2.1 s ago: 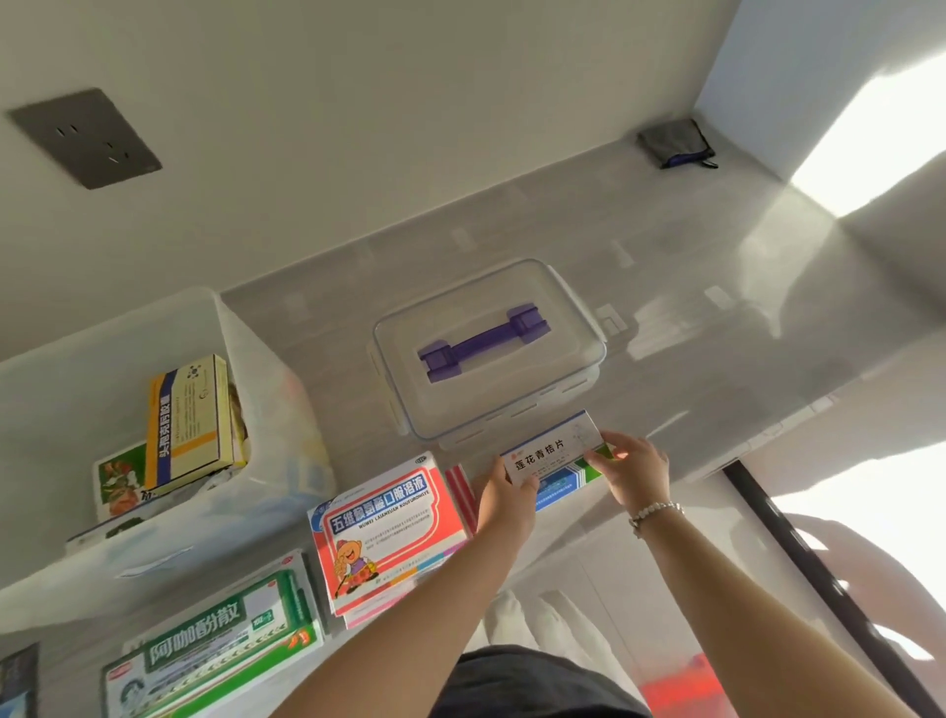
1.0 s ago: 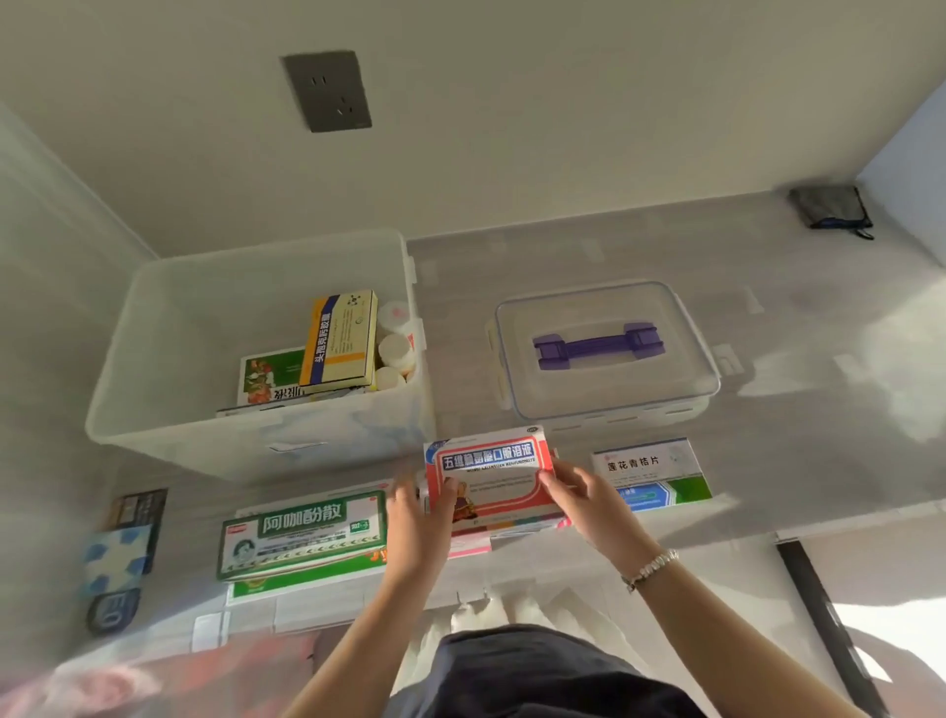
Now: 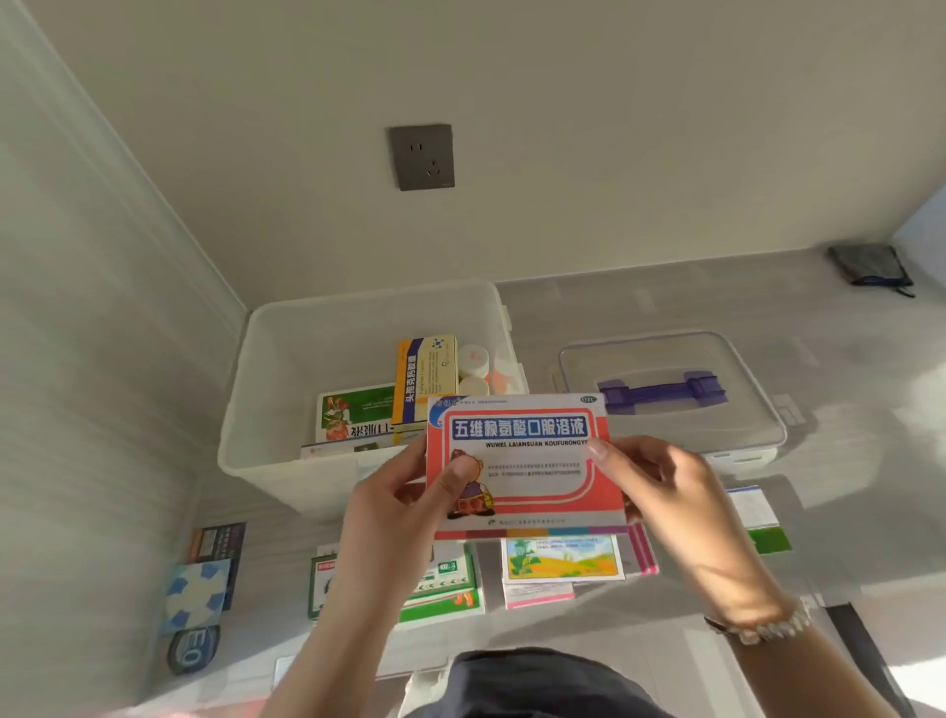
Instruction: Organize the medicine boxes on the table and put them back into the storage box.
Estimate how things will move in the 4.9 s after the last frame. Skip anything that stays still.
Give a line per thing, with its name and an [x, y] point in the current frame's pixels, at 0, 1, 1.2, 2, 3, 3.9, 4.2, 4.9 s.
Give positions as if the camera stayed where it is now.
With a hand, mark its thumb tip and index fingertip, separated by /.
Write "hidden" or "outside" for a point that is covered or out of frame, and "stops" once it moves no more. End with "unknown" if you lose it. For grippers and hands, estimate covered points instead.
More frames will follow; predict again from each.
red and white medicine box with cartoon bear: [525, 465] [323, 369] [323, 376] [324, 384] [344, 413] stops
purple-edged medicine box with field picture: [562, 557] [562, 557] [562, 557] [562, 557] [562, 557] [564, 548] [594, 533] [448, 416]
left hand: [470, 466]/[469, 434] [270, 363]/[277, 358] [271, 362]/[272, 356] [273, 363]/[269, 357] [492, 508]/[497, 492] [533, 558]/[507, 550] [548, 534]/[536, 536] [385, 422]/[375, 407]
right hand: [601, 449]/[588, 454] [353, 354]/[369, 365] [361, 369]/[380, 376] [360, 398]/[376, 350] [552, 503]/[550, 486] [602, 546]/[614, 524] [626, 522]/[635, 508] [500, 405]/[515, 376]

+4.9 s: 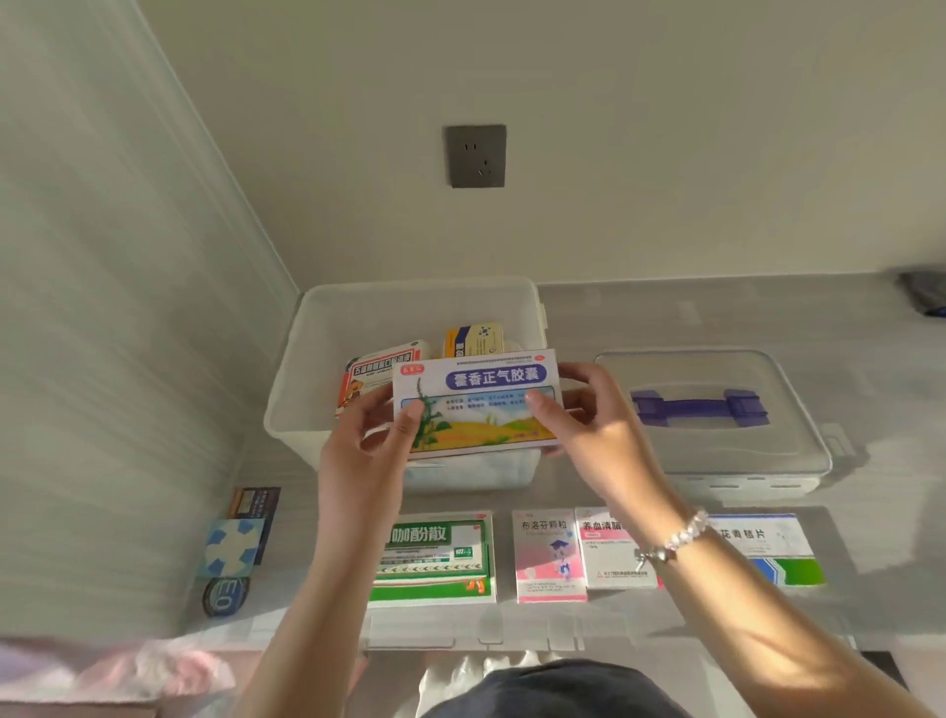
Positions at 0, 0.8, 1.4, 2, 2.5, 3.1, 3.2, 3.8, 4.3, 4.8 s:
purple-edged medicine box with field picture: [477, 401] [358, 370] [374, 360] stops
long green and white medicine box: [421, 549] [421, 549] [421, 549] [411, 552] [388, 518] [386, 371] [398, 378] [397, 414] [377, 405] [377, 405]
left hand: [418, 399]/[410, 384] [317, 393]/[283, 365] [351, 507]/[324, 483] [360, 556]/[341, 551] [327, 526]/[304, 522] [331, 365]/[315, 330] [354, 374]/[336, 352] [378, 416]/[363, 405] [471, 406]/[478, 404] [551, 536]/[525, 508]
right hand: [528, 394]/[546, 370] [393, 366]/[412, 369] [456, 490]/[450, 474] [462, 544]/[482, 536] [448, 508]/[475, 504] [452, 358]/[461, 342] [456, 363]/[465, 348] [437, 411]/[450, 393] [528, 425]/[520, 402] [610, 544]/[645, 512]

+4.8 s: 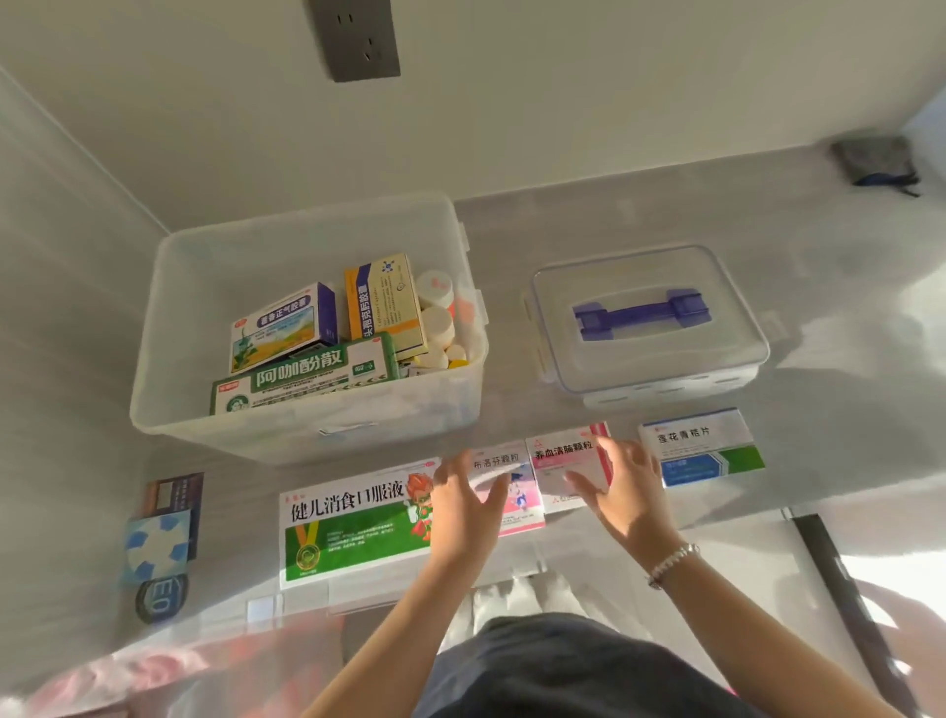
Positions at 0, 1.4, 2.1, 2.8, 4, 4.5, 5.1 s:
small pink medicine box with cartoon figure: [506, 489] [350, 401] [266, 310] [240, 326] stops
white medicine box with pink stripes: [571, 466] [490, 359] [372, 288] [349, 303] [351, 279] stops
large green and white medicine box with cartoon hero: [362, 518] [362, 518] [362, 518] [362, 518] [367, 520] [366, 529] [243, 482]
left hand: [504, 475]/[475, 450] [303, 412]/[282, 355] [237, 292]/[226, 275] [288, 303]/[267, 266] [309, 512]/[296, 495] [311, 552]/[268, 532] [112, 533]/[26, 505]
right hand: [565, 472]/[597, 433] [514, 351]/[525, 314] [352, 260]/[395, 242] [325, 282]/[372, 267] [407, 491]/[428, 465] [428, 530]/[436, 502] [363, 489]/[384, 433]

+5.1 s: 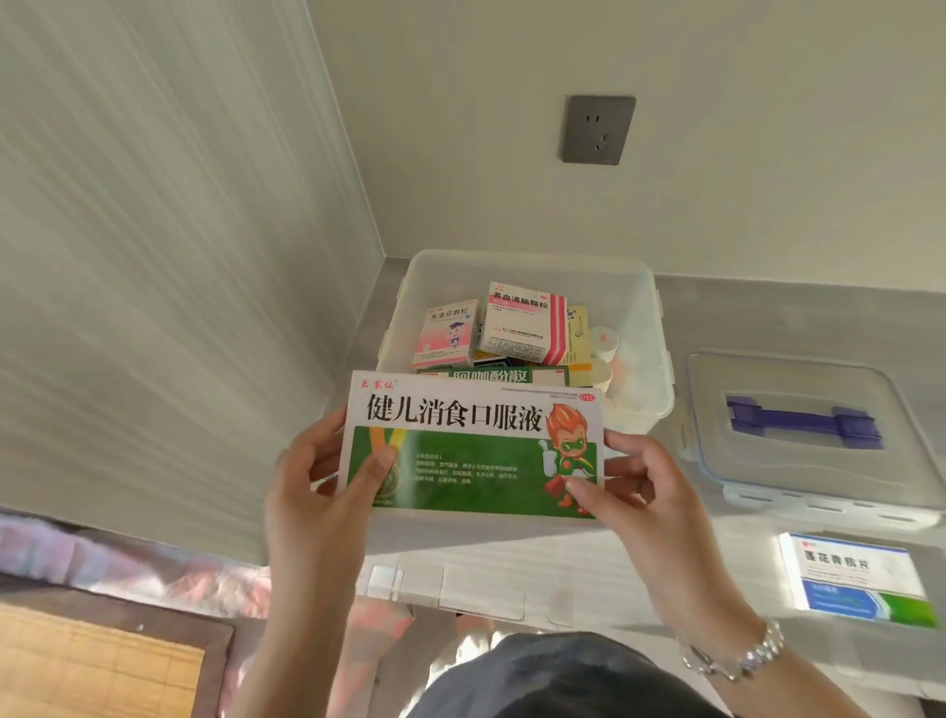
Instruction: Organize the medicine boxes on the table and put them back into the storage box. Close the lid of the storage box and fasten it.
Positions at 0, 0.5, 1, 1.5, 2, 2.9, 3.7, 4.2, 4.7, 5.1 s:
large green and white medicine box with cartoon hero: [473, 446] [512, 332] [516, 367] [514, 367] [511, 304] stops
clear lid with purple handle: [804, 422] [804, 422] [804, 422] [804, 422] [804, 422] [804, 422] [804, 422] [802, 420] [851, 381] [775, 292]
left hand: [387, 450]/[357, 409] [458, 328]/[448, 309] [467, 339]/[438, 305] [476, 338]/[451, 299] [486, 293]/[457, 262] [615, 327]/[619, 315] [752, 458]/[714, 432] [736, 457]/[668, 434] [770, 393]/[708, 358] [636, 327]/[611, 283]
right hand: [567, 483]/[594, 442] [571, 335]/[602, 318] [555, 356]/[594, 354] [551, 356]/[575, 311] [559, 283]/[588, 277] [659, 340]/[654, 318] [842, 487]/[879, 476] [888, 484]/[940, 494] outside [929, 385]/[941, 398]

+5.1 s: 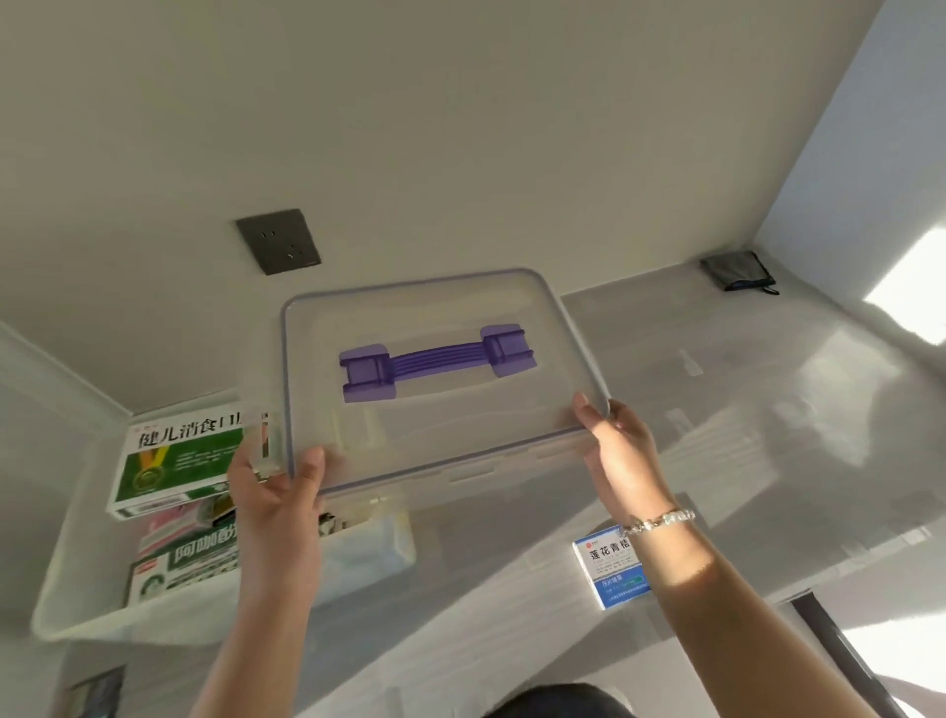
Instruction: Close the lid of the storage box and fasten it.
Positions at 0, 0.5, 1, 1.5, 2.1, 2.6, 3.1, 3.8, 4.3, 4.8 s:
clear lid with purple handle: [438, 361] [215, 441] [220, 462] [232, 459] [236, 466] [235, 465] [229, 467] [255, 463] [270, 467] [240, 466]
left hand: [310, 450]/[268, 417] [22, 571]/[13, 551] [60, 568]/[47, 589] [67, 551]/[59, 566] [73, 532]/[90, 515] [65, 529]/[90, 507] [56, 533]/[95, 514] [157, 449]/[143, 406] [209, 396]/[205, 407] [175, 459]/[182, 419]
right hand: [571, 397]/[584, 404] [371, 445]/[388, 428] [366, 458]/[382, 445] [358, 441]/[387, 407] [351, 430]/[368, 397] [362, 424]/[354, 453] [362, 424]/[372, 477] [285, 404]/[311, 361] [246, 375]/[282, 378] [237, 440]/[251, 393]

